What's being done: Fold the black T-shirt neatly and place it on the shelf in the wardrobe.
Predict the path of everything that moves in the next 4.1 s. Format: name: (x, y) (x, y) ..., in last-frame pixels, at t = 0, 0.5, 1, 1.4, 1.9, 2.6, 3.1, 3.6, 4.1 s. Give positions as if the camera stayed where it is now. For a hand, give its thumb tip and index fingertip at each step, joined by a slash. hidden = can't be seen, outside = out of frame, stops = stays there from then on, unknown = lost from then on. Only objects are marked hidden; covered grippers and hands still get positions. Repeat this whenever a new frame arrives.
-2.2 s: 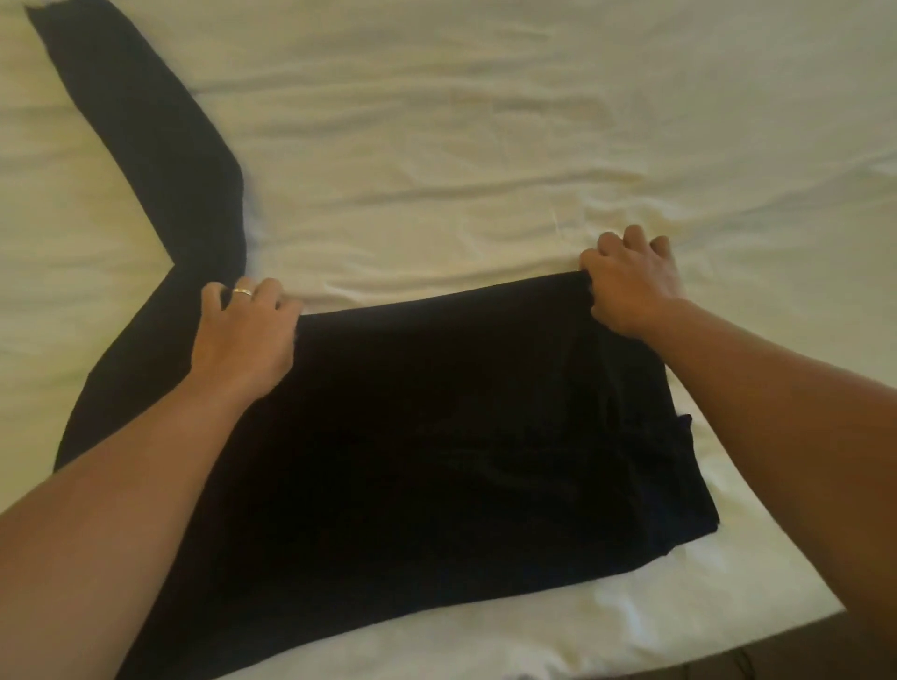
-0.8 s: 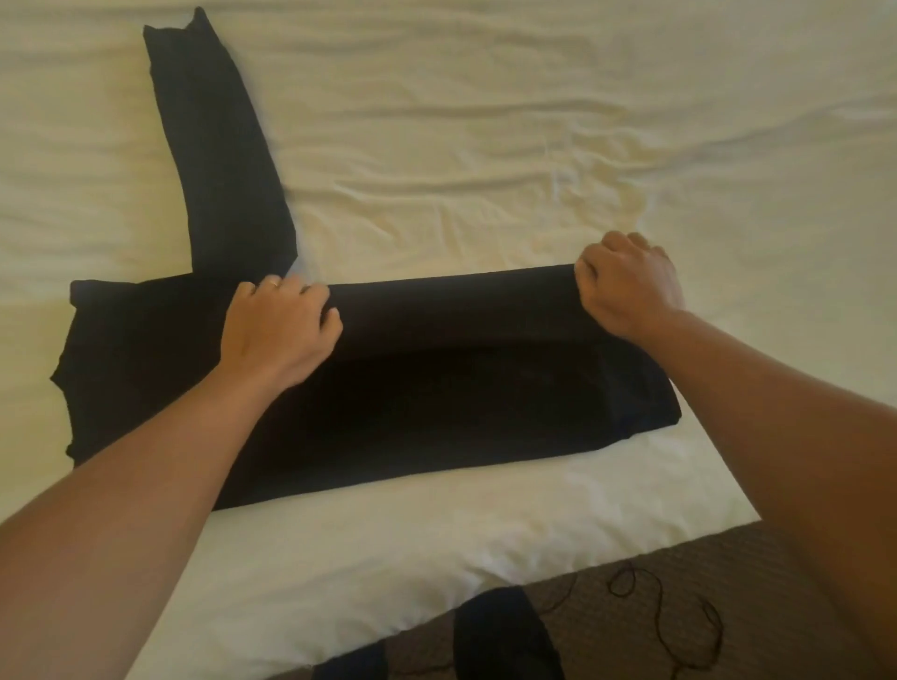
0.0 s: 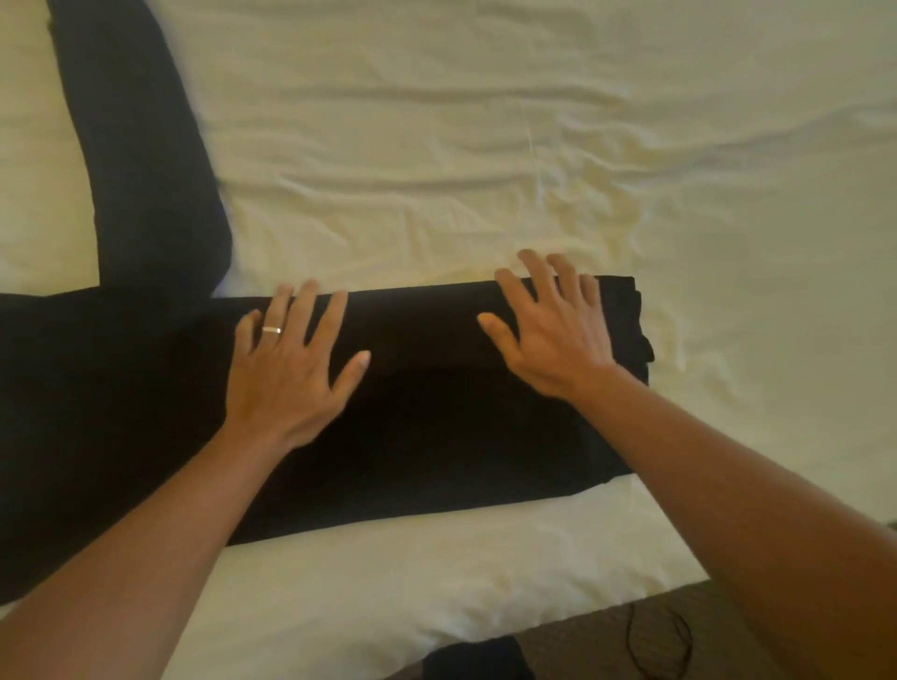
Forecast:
black long-sleeved T-shirt: (357, 421) (323, 425) (222, 427) (154, 448) (156, 445) (195, 467) (186, 485) (159, 501) (192, 473)
left hand: (358, 351)/(330, 297) (307, 406)/(279, 337) (122, 500)/(71, 447) (116, 495)/(74, 439) (52, 533)/(27, 453) (51, 571)/(19, 501) (64, 600)/(65, 567) (18, 574)/(23, 531) (21, 567)/(30, 520)
right hand: (488, 314)/(507, 273) (471, 341)/(496, 288) (154, 188)/(201, 208) outside/(10, 254) (198, 464)/(207, 388) outside (103, 652)/(133, 632) outside outside

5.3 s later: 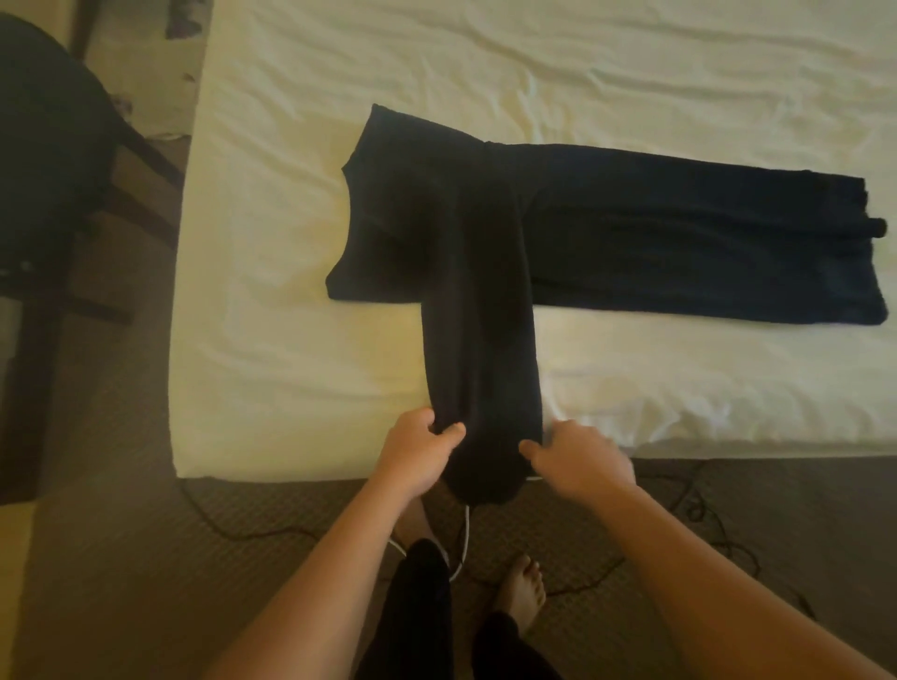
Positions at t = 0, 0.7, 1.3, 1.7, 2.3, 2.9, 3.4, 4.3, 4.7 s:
black long-sleeved T-shirt: (547, 241) (521, 223) (549, 196) (534, 227) (531, 213) (556, 218) (580, 219) (598, 209) (604, 217)
left hand: (463, 418)/(460, 428) (403, 271)/(396, 223) (386, 151)/(384, 149) (389, 120)/(378, 121) (419, 182)/(420, 139) (456, 207)/(452, 189) (479, 204)/(449, 196) (497, 156)/(497, 172) (582, 181)/(554, 148)
right hand: (524, 440)/(544, 453) (442, 286)/(444, 264) (486, 168)/(488, 161) (515, 149)/(516, 147) (437, 259)/(455, 214) (490, 322)/(487, 330) (610, 142)/(617, 130) (818, 152)/(791, 172) (808, 173)/(812, 172)

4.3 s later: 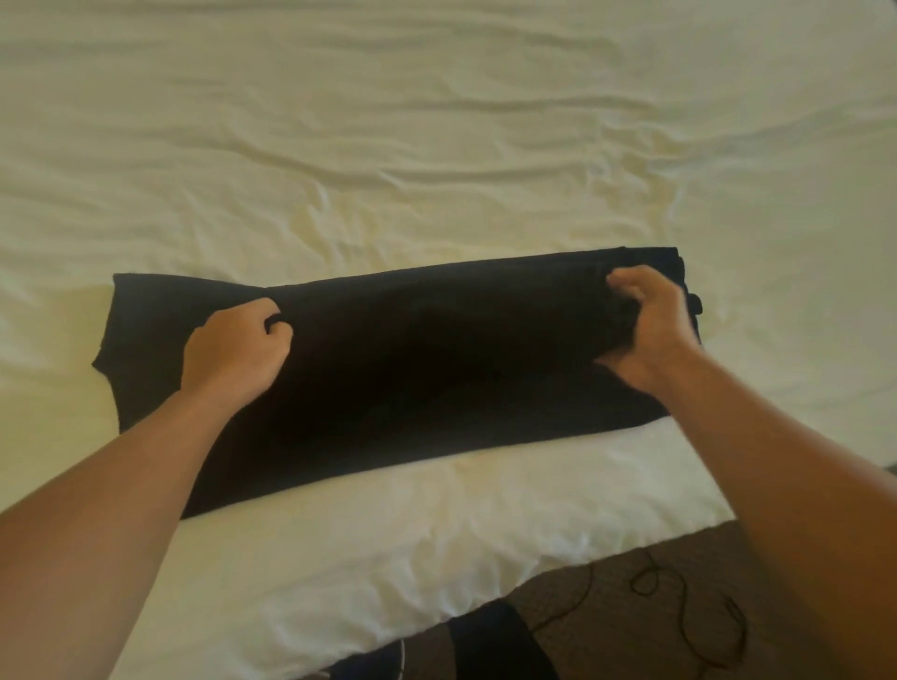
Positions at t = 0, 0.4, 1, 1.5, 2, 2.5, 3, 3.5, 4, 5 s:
black long-sleeved T-shirt: (399, 367) (415, 364) (441, 357) (418, 366) (371, 360) (339, 326) (355, 375) (454, 359) (474, 358) (318, 379)
left hand: (276, 320)/(283, 335) (381, 329)/(345, 291) (414, 333)/(375, 293) (402, 357)/(368, 302) (264, 373)/(252, 323) (171, 339)/(187, 323) (243, 343)/(219, 323) (461, 345)/(424, 312) (511, 352)/(476, 306) (325, 329)/(333, 333)
right hand: (603, 279)/(590, 288) (616, 270)/(623, 260) (647, 265)/(676, 235) (584, 320)/(596, 273) (368, 386)/(376, 358) (330, 382)/(323, 372) (365, 365)/(360, 362) (653, 306)/(683, 298) (641, 304)/(659, 317) (428, 347)/(446, 301)

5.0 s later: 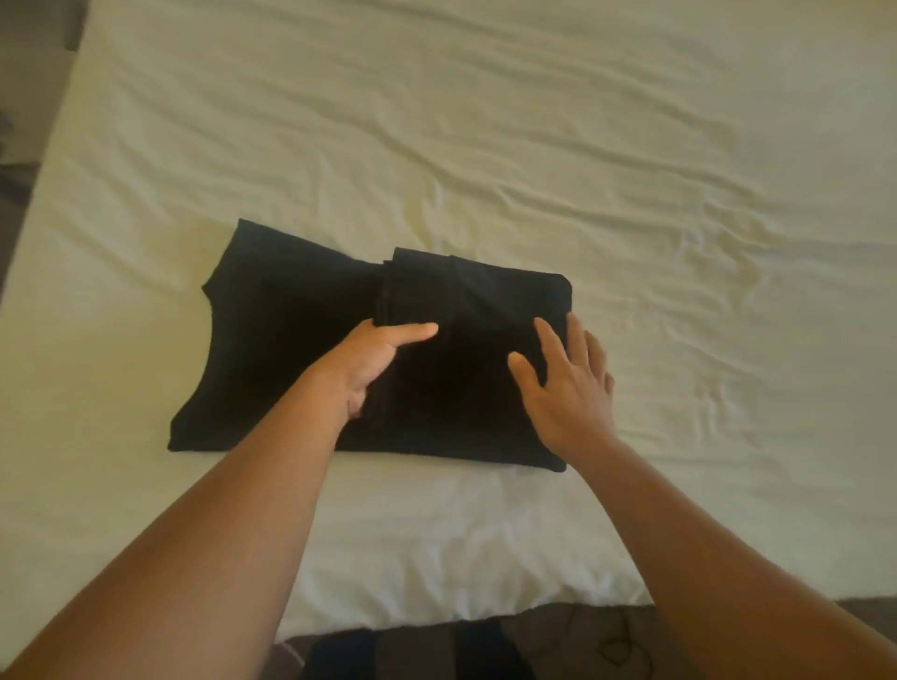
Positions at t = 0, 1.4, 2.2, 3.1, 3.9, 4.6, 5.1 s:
black long-sleeved T-shirt: (406, 358) (340, 352) (351, 353) (269, 322) (316, 422) (315, 434) (247, 443)
left hand: (438, 315)/(426, 320) (289, 293)/(279, 249) (308, 275)/(300, 240) (159, 401)/(122, 357) (231, 365)/(191, 379) (200, 394)/(180, 431) (46, 408)/(73, 422)
right hand: (516, 356)/(537, 320) (373, 320)/(409, 274) (435, 299)/(435, 264) (420, 364)/(435, 354) (410, 370)/(455, 349) (433, 378)/(451, 386) (417, 320)/(436, 345)

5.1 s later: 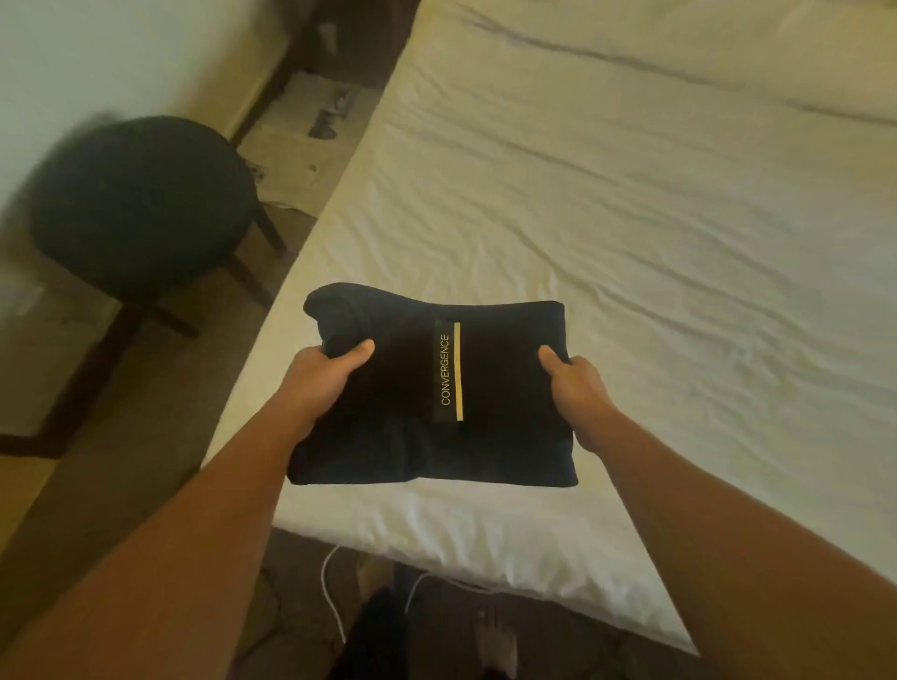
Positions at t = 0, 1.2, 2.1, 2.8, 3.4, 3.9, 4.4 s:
black long-sleeved T-shirt: (437, 390) outside hidden hidden hidden hidden hidden
right hand: (547, 346)/(548, 367) outside unknown

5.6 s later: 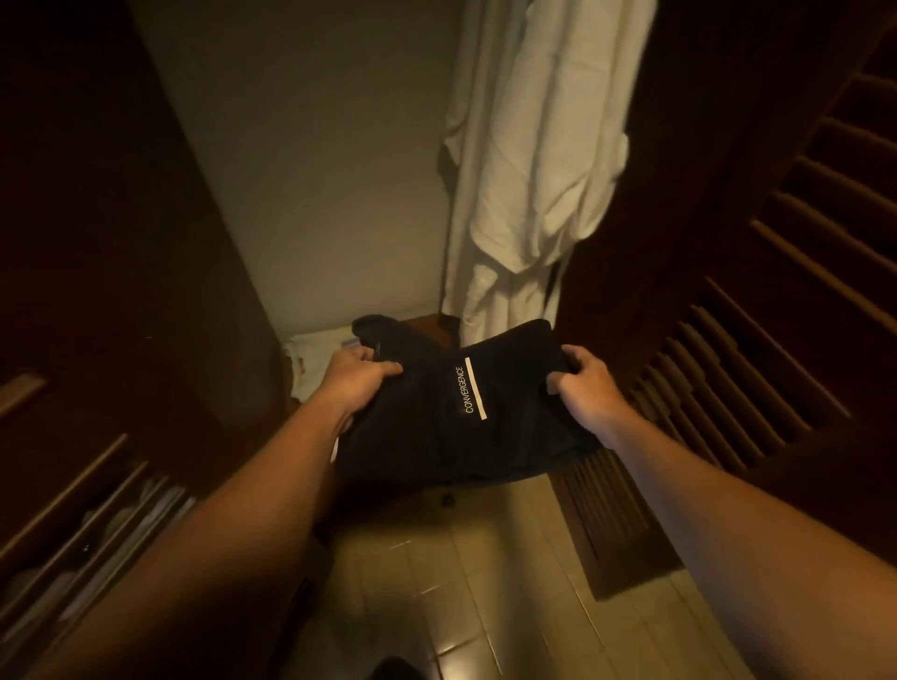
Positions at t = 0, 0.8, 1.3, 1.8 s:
black long-sleeved T-shirt: (462, 407) (370, 387) (352, 357) (343, 352)
left hand: (401, 368)/(392, 364) (322, 377)/(314, 376) (309, 347)/(299, 341) (299, 350)/(289, 344)
right hand: (548, 383)/(555, 347) (412, 360)/(412, 343) (396, 336)/(393, 319) (389, 336)/(387, 322)

